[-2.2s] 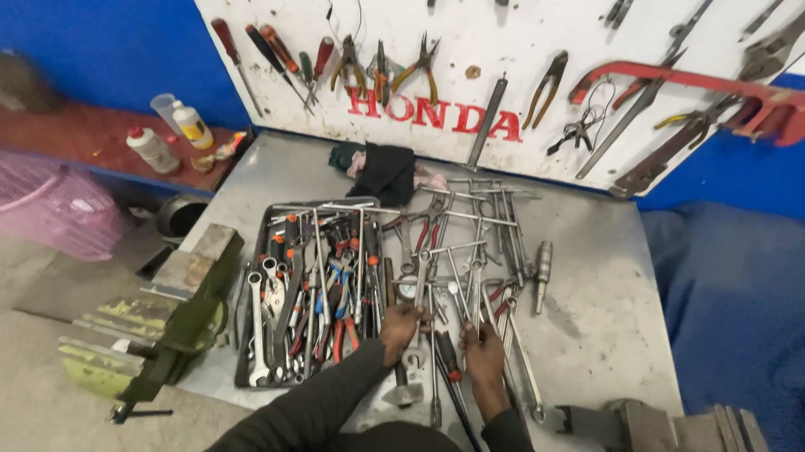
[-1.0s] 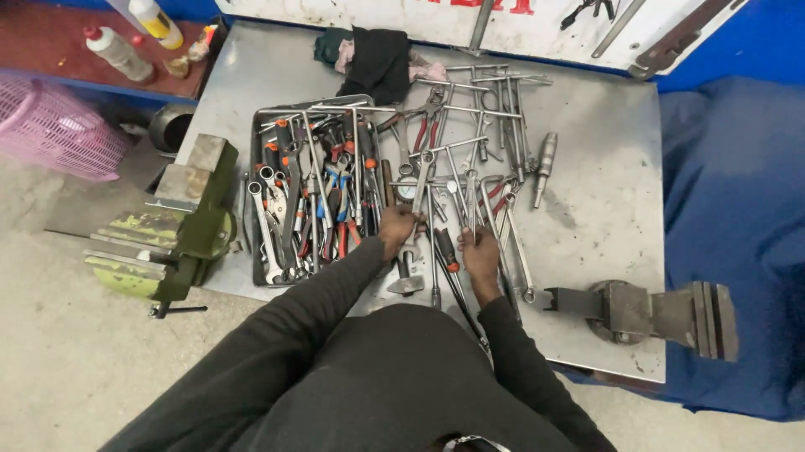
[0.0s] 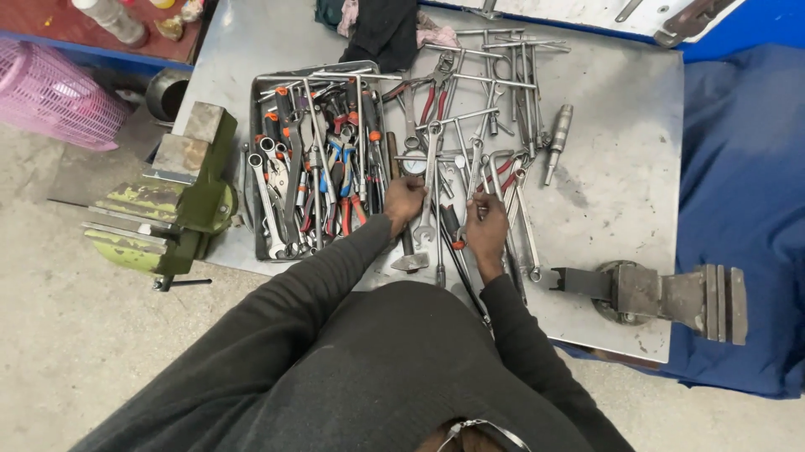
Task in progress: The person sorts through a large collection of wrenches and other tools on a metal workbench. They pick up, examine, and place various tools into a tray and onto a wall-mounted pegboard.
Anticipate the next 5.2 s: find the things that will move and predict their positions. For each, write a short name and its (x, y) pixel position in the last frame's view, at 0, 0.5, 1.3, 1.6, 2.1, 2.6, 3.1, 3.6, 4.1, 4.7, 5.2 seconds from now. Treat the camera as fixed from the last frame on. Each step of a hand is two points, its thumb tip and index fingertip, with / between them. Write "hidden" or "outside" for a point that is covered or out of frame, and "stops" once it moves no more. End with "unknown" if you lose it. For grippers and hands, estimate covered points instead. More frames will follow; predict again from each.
left hand: (426, 189)/(424, 184) (429, 185)/(429, 181) (431, 187)/(432, 181) (428, 189)/(428, 183) (424, 188)/(428, 181) (424, 190)/(426, 183) (429, 187)/(432, 179) (436, 177)/(439, 170) (434, 177)/(437, 170) (437, 182)/(437, 176) (445, 199)/(448, 194)
right hand: (471, 201)/(476, 196) (470, 196)/(474, 192) (473, 200)/(476, 197) (469, 201)/(471, 200) (472, 201)/(474, 199) (472, 206)/(475, 204) (472, 205)/(475, 201) (484, 193)/(485, 190) (485, 194)/(486, 191) (496, 192)/(496, 189) (538, 219)/(539, 215)

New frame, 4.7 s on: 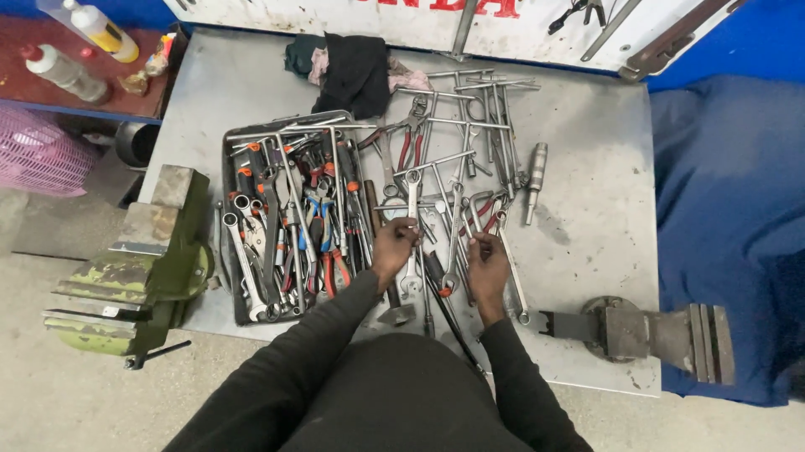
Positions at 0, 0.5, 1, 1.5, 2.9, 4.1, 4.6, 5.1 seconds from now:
large combination wrench: (413, 229) (413, 223) (416, 222) (415, 222) (408, 220) (411, 216) (413, 210) (411, 227)
slim ring spanner: (513, 269) (513, 269) (512, 258) (494, 256) stops
left hand: (417, 231)/(417, 224) (426, 248)/(428, 241) (450, 263)/(455, 258) (446, 267)/(451, 262) (405, 257)/(399, 245) (413, 258)/(414, 252) (414, 232)/(405, 224) (431, 278)/(419, 272)
right hand: (476, 240)/(476, 236) (519, 264)/(520, 259) (522, 275)/(523, 266) (487, 274)/(498, 268) (433, 230)/(434, 219) (464, 295)/(480, 274) (430, 216)/(428, 204) (443, 169)/(449, 169)

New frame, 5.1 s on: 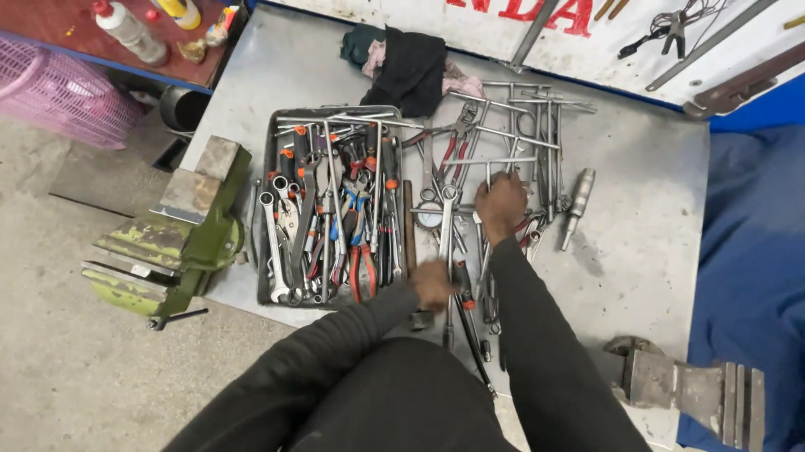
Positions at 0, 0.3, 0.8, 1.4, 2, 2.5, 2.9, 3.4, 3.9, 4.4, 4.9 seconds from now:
chrome T-handle socket wrench: (488, 207) (507, 196) (526, 226) (466, 215) (477, 174) (522, 12) outside outside outside outside (462, 9)
long chrome T-handle socket wrench: (449, 274) (449, 274) (445, 262) (454, 236) (456, 188) (495, 20) outside outside outside outside (450, 1)
steel T-handle socket wrench: (541, 148) (541, 148) (541, 148) (552, 138) (594, 139) outside outside outside outside outside outside
steel T-handle socket wrench: (551, 153) (551, 153) (551, 153) (561, 141) (597, 144) outside outside outside outside outside outside
left hand: (458, 291)/(446, 282) (466, 312)/(456, 305) (456, 260)/(457, 275) (459, 228)/(481, 227) (471, 198)/(483, 191) (512, 57)/(527, 46) outside outside (463, 12)/(490, 9) (474, 18)/(500, 22) (468, 27)/(494, 29)
right hand: (488, 183)/(494, 184) (517, 158)/(520, 158) (548, 175)/(553, 175) (540, 180)/(567, 170) (579, 166)/(569, 173) outside/(647, 25) outside outside outside outside outside

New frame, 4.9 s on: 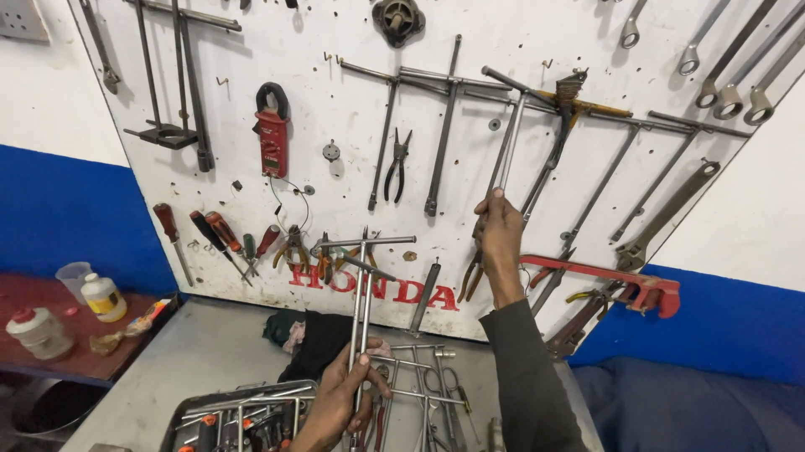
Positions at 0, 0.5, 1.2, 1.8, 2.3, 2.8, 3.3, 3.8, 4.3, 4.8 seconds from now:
chrome T-handle socket wrench: (364, 342) (367, 346) (494, 336) (685, 207) (670, 181) (676, 176) (641, 211) stops
long chrome T-handle socket wrench: (356, 321) (358, 326) (477, 305) (603, 246) (632, 201) (636, 199) (590, 199) stops
large T-handle socket wrench: (422, 392) (422, 392) (422, 392) (422, 392) (422, 392) (422, 392) (422, 392) (422, 392) (422, 392) (439, 399)
left hand: (369, 350)/(387, 346) (370, 352)/(387, 346) (485, 330)/(495, 335) (608, 254)/(614, 282) (643, 211)/(641, 233) (649, 210)/(651, 238) (604, 250)/(579, 256) (432, 435)/(426, 439) outside (383, 440)/(376, 433)
right hand: (502, 189)/(478, 212) (488, 189)/(473, 211) (520, 314)/(513, 308) (706, 196)/(706, 193) (696, 167)/(697, 163) (699, 173)/(696, 170) (683, 198)/(691, 199) (502, 395)/(502, 392) (436, 432)/(441, 427) (423, 408)/(420, 421)

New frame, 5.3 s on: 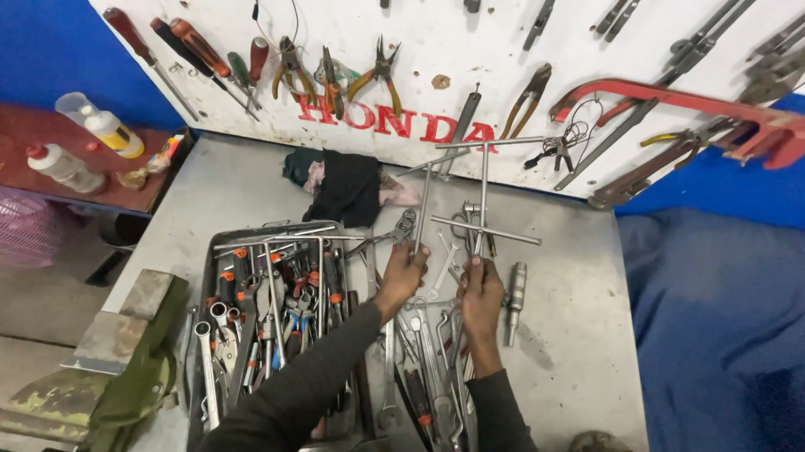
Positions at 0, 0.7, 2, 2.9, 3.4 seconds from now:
large T-handle socket wrench: (482, 220) (404, 96) outside stops
slim T-handle socket wrench: (420, 220) (289, 181) outside outside outside
short T-handle socket wrench: (468, 295) (329, 212) (250, 79) outside outside
left hand: (426, 250)/(430, 257) (321, 247)/(331, 244) (237, 100)/(253, 95) outside outside
right hand: (481, 261)/(461, 271) (404, 192)/(385, 202) (290, 1)/outside outside outside

